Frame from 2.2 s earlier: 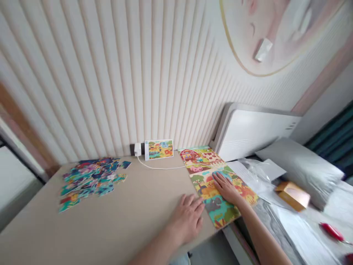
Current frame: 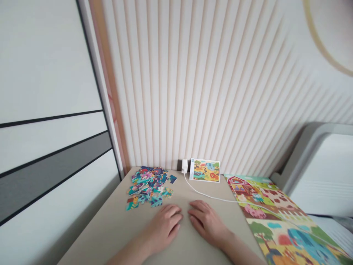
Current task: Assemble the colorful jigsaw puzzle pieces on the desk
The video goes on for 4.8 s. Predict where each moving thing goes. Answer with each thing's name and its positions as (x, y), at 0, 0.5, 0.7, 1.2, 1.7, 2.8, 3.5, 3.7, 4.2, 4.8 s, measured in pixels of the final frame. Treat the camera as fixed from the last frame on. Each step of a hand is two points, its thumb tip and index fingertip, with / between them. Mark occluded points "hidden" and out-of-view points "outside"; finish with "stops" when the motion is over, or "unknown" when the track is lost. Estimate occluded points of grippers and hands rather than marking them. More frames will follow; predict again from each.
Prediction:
folded puzzle picture card: (205, 171) (205, 171) (205, 171) (205, 171) (213, 167) (179, 203) (178, 205) (180, 204) (181, 207) (186, 198)
left hand: (178, 222)/(184, 219) (176, 225)/(186, 218) (176, 225)/(186, 218) (176, 224)/(186, 219) (176, 219)/(183, 207) unknown
right hand: (194, 217)/(189, 214) (196, 216)/(189, 212) (196, 216)/(189, 212) (218, 175)/(220, 173) (229, 178)/(226, 177) (202, 201)/(204, 204) (200, 203)/(199, 197) (202, 202)/(202, 194) (202, 203)/(203, 190) (208, 202)/(208, 196)

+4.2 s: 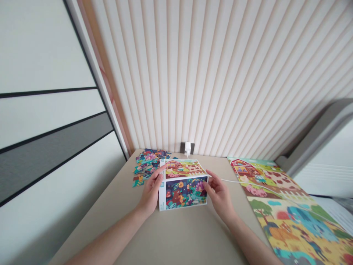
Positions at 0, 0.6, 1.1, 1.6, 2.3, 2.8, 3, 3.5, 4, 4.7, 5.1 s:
folded puzzle picture card: (184, 186) (189, 178) (198, 163) (211, 153) (205, 151) stops
pile of colorful puzzle pieces: (148, 163) (148, 163) (148, 163) (148, 163) (148, 164) (146, 166) (148, 165) (142, 170) (141, 182) (144, 194) (141, 196)
left hand: (162, 176)/(164, 165) (168, 180)/(169, 177) (158, 169)/(159, 161) (155, 169)/(152, 160) (159, 173)/(159, 164) (156, 166)/(153, 157) (156, 165)/(152, 157) (160, 173)/(159, 164) (164, 183)/(167, 173) (157, 165)/(160, 158) (159, 168)/(163, 167)
right hand: (205, 183)/(206, 172) (211, 182)/(211, 177) (215, 168)/(214, 169) (222, 154)/(224, 156) (219, 157)/(220, 152) (172, 168)/(172, 162) (168, 162)/(171, 155) (165, 171)/(165, 163) (179, 168)/(177, 167) (171, 176)/(168, 176) (172, 175)/(169, 176)

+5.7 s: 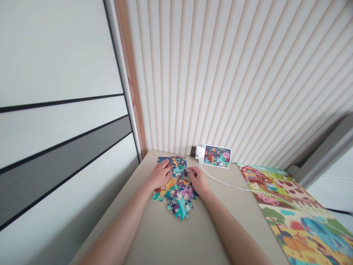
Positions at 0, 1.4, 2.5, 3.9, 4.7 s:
pile of colorful puzzle pieces: (176, 190) (179, 202) (186, 217) (181, 204) (191, 207)
left hand: (170, 172)/(173, 166) (174, 177)/(174, 168) (178, 182)/(181, 173) (210, 233)/(208, 200) (190, 216)/(195, 203)
right hand: (191, 172)/(188, 169) (183, 180)/(185, 170) (210, 196)/(213, 184) (219, 207)/(217, 188) (213, 208)/(210, 191)

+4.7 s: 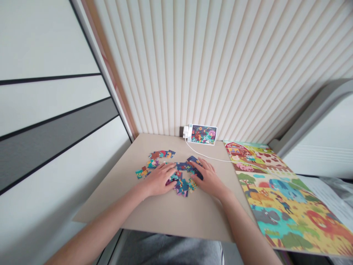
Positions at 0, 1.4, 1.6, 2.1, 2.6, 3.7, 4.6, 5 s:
pile of colorful puzzle pieces: (175, 175) (179, 176) (178, 177) (172, 175) (166, 180) (163, 177) (161, 176) (160, 177)
left hand: (174, 182)/(179, 172) (177, 189)/(183, 184) (178, 189)/(183, 184) (179, 189)/(184, 183) (158, 196)/(161, 172) (161, 176)/(163, 160) (154, 182)/(159, 169) (163, 163)/(163, 153)
right hand: (195, 175)/(193, 163) (195, 176)/(196, 170) (196, 177)/(198, 173) (201, 177)/(204, 174) (200, 175)/(199, 166) (182, 195)/(176, 184) (189, 180)/(185, 174) (186, 185)/(182, 184)

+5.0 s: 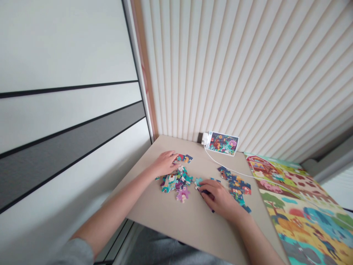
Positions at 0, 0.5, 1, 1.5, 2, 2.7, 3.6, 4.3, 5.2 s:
pile of colorful puzzle pieces: (176, 181) (178, 186) (177, 189) stops
blue corner puzzle piece: hidden hidden (181, 166) (180, 165) (180, 163) (179, 154) (179, 153) (172, 153) (173, 154)
left hand: (181, 167)/(181, 157) (185, 173)/(186, 163) (177, 160)/(179, 159) (183, 171)/(182, 164) (179, 160)/(180, 160) (176, 154)/(177, 152) (176, 155)/(177, 150) (169, 154)/(170, 152) (176, 165)/(179, 166)

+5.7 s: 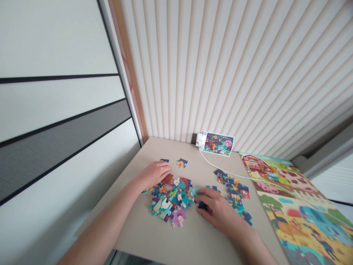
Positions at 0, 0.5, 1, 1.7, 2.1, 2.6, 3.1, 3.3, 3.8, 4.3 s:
reddish-brown puzzle piece: (167, 180) (167, 180) (166, 179) (165, 176) (160, 171) (160, 176) (161, 179) (161, 180) (161, 178) (162, 177)
left hand: (169, 172)/(173, 173) (170, 175)/(173, 174) (171, 190)/(173, 178) (167, 182)/(172, 173) (164, 178)/(167, 168) (162, 183)/(168, 174) (161, 187)/(170, 178) (160, 188)/(170, 178) (162, 186)/(169, 177) (164, 184)/(170, 175)

